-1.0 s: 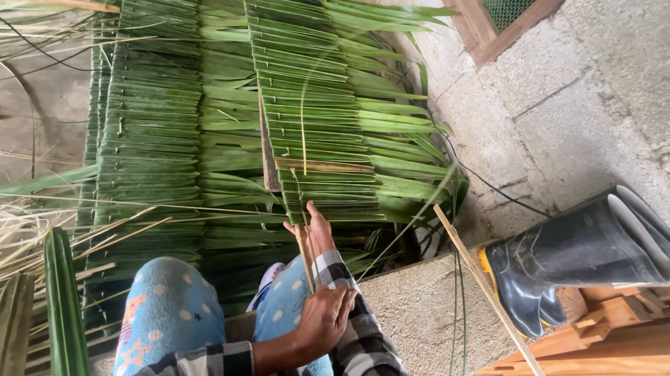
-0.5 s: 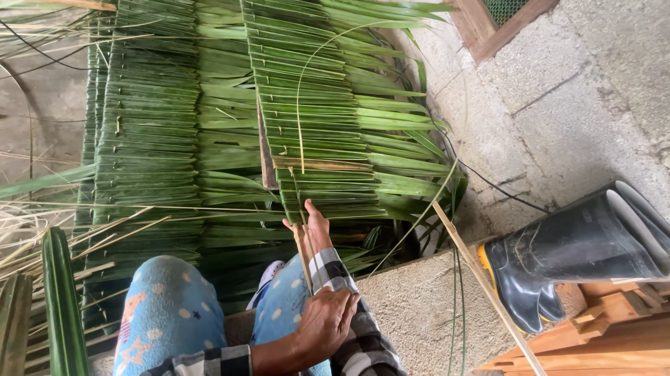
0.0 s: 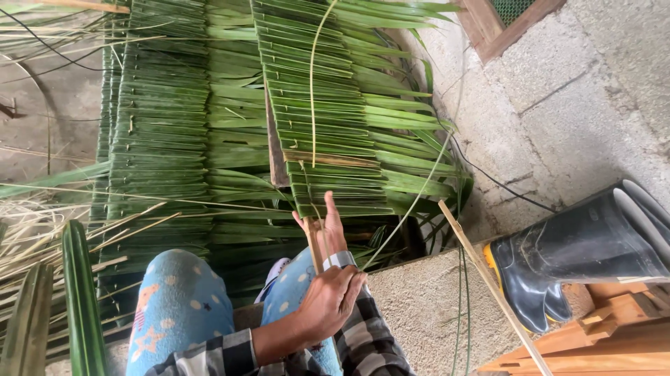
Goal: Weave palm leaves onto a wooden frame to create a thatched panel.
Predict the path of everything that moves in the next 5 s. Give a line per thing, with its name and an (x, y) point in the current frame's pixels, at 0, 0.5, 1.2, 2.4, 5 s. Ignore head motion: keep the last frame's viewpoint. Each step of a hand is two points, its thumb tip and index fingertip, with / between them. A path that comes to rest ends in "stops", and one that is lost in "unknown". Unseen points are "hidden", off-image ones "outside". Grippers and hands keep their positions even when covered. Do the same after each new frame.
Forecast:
long thin stitching strip: (421, 193) (155, 203) (434, 167) (339, 124) (415, 151)
left hand: (361, 279)/(362, 283) (351, 295)/(348, 251) (314, 264)/(317, 251) (274, 258)/(276, 257) outside
right hand: (327, 196)/(325, 206) (329, 197)/(327, 200) (332, 174)/(327, 180) (343, 185)/(342, 202) (332, 210)/(333, 206)

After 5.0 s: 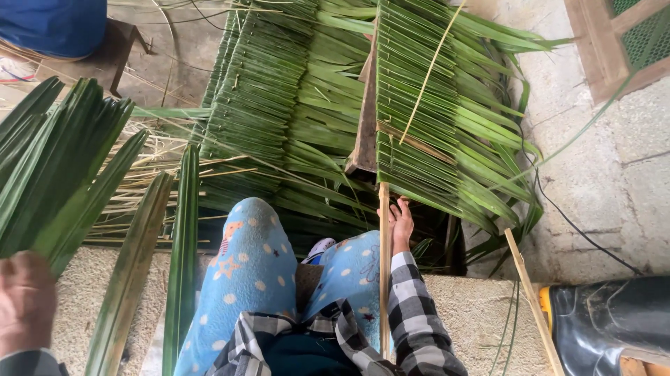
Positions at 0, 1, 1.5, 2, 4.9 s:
green palm leaf: (63, 198) (140, 234) (146, 250) stops
long green palm leaf: hidden hidden hidden (45, 187) (126, 269)
left hand: (31, 252)/(45, 281) (124, 243)/(116, 235) (47, 207)/(22, 211) (27, 238)/(17, 220) unknown

